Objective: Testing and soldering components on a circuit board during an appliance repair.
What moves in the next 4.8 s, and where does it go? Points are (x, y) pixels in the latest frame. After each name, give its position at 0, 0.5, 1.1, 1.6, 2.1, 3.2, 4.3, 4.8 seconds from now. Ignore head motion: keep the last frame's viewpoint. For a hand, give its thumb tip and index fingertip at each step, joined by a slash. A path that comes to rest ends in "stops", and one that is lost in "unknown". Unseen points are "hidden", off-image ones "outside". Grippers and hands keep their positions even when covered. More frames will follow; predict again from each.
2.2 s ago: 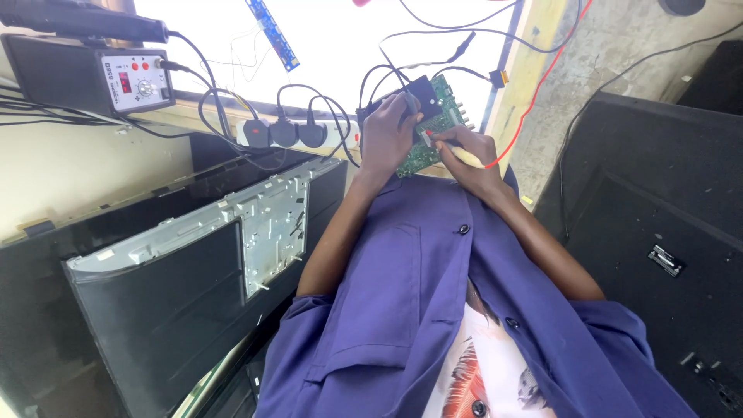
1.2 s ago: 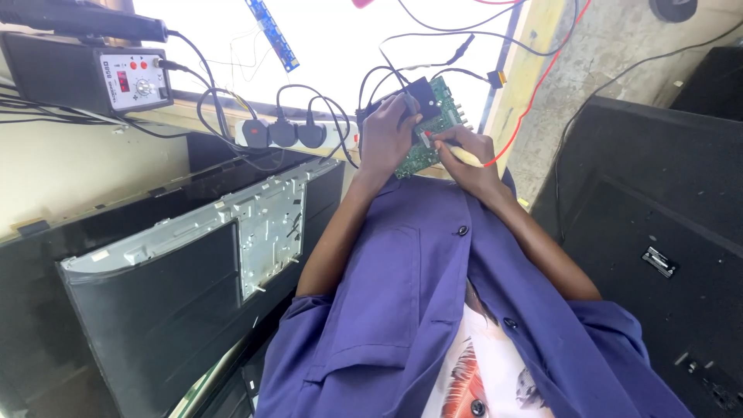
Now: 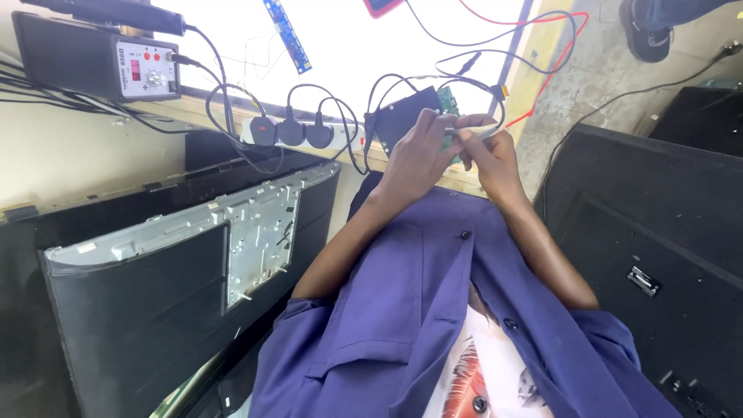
cream-handled test probe with red lead: (469, 132) (424, 103) (414, 97) (414, 96) (415, 95) (420, 102) stops
grey test probe with black lead: (464, 129) (489, 145) (471, 157) stops
left hand: (459, 149)/(458, 116) (424, 117)/(421, 116) (418, 104)/(425, 108) (418, 104)/(425, 106) (418, 103)/(426, 106) (423, 106)/(429, 108) (425, 109)/(428, 113) (425, 110)/(429, 115)
right hand: (463, 130)/(457, 125) (481, 128)/(459, 127) (448, 147)/(439, 139) (445, 145)/(437, 137) stops

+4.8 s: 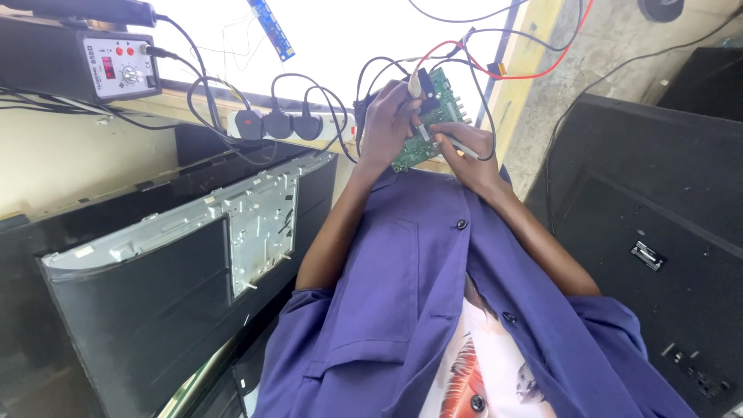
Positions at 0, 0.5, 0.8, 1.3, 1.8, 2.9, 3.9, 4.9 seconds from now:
cream-handled test probe with red lead: (416, 92) (415, 91) (415, 90) (415, 91) (413, 90) (412, 90) (446, 119) (445, 119)
grey test probe with black lead: (461, 146) (461, 145) (459, 145) (459, 147) (458, 146) (458, 146) (475, 119) (460, 122)
left hand: (416, 97)/(421, 102) (417, 97)/(420, 104) (417, 97)/(420, 103) (416, 99)/(420, 103) (414, 98)/(420, 101) (414, 96)/(420, 102) (444, 130)/(439, 129) (437, 133)/(440, 120)
right hand: (435, 133)/(427, 123) (434, 133)/(426, 122) (434, 133)/(427, 124) (434, 133)/(426, 125) (434, 133)/(426, 123) (434, 131)/(425, 124) (452, 119)/(451, 117) (446, 122)/(448, 134)

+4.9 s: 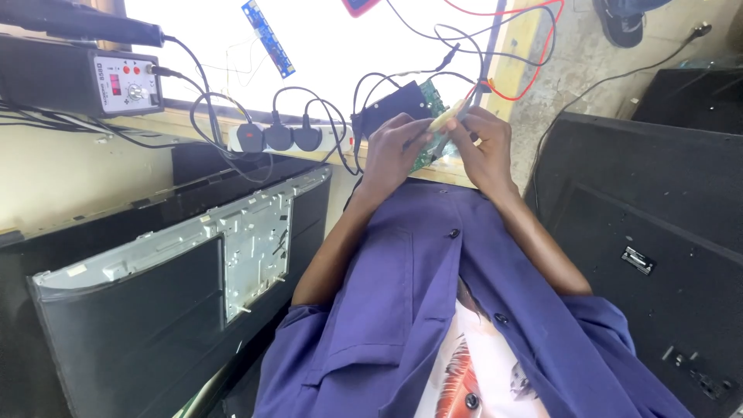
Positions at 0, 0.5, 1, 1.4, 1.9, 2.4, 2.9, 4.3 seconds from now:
cream-handled test probe with red lead: (441, 122) (447, 128) (448, 121) (469, 132) (476, 141) (453, 152) (451, 151) (447, 151)
grey test probe with black lead: (455, 123) (441, 121) (431, 119) (393, 101) (396, 104) stops
left hand: (434, 135)/(435, 124) (440, 149)/(445, 139) (435, 128)/(438, 126) (412, 112)/(409, 106) stops
right hand: (443, 122)/(445, 135) (429, 130)/(438, 131) (436, 121)/(452, 112) (463, 123)/(462, 122) (464, 132)/(456, 125) (435, 142)/(431, 134) (432, 142)/(428, 135) (430, 143)/(425, 138)

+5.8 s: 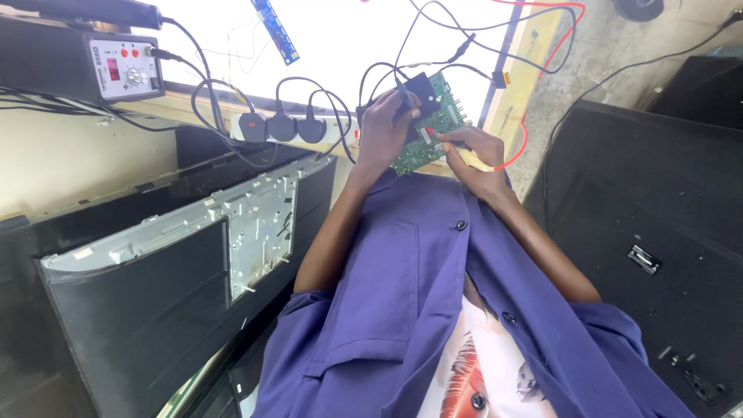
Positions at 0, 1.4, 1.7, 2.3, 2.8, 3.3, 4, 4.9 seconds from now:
cream-handled test probe with red lead: (461, 152) hidden hidden (655, 23) outside outside stops
grey test probe with black lead: (409, 100) hidden hidden hidden outside outside stops
left hand: (422, 107)/(419, 105) (414, 223)/(414, 228) (418, 228)/(415, 232) (408, 219)/(406, 225) (379, 246)/(382, 258) (375, 238)/(377, 246) (346, 224)/(338, 237) (355, 210)/(343, 222)

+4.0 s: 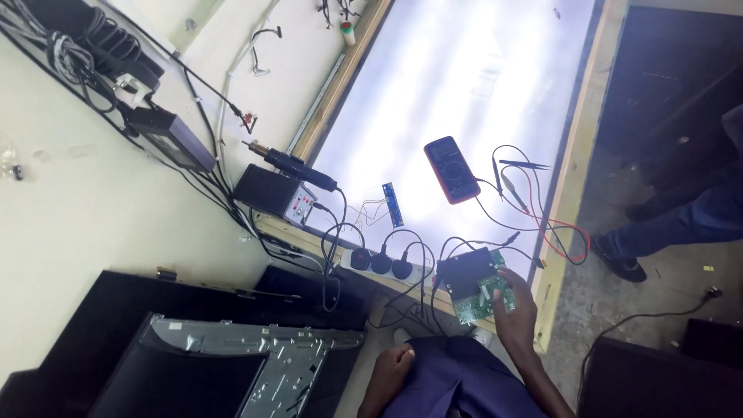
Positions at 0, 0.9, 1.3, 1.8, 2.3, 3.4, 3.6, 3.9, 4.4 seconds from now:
left hand: (412, 353)/(402, 365) (418, 347)/(406, 356) (443, 352)/(428, 360) (521, 392)/(509, 397) (573, 405)/(561, 417) (577, 411)/outside outside (659, 399)/(652, 408) (658, 232)/(650, 220)
right hand: (499, 290)/(498, 274) (487, 298)/(485, 280) (495, 330)/(492, 312) (565, 349)/(561, 328) (604, 363)/(591, 351) (594, 386)/(585, 370) (623, 398)/(614, 384) (669, 389)/(658, 374) (671, 286)/(661, 277)

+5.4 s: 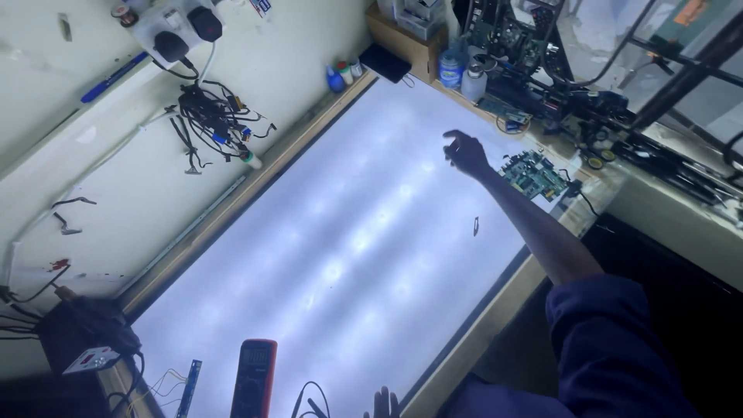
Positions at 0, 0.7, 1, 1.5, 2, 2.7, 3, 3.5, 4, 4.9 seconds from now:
clear blue plastic container: (452, 67) (429, 107) (347, 255) outside outside outside outside outside outside outside
right hand: (446, 150)/(443, 140) (429, 114)/(436, 103) (376, 263)/(374, 261) outside outside outside outside outside outside outside

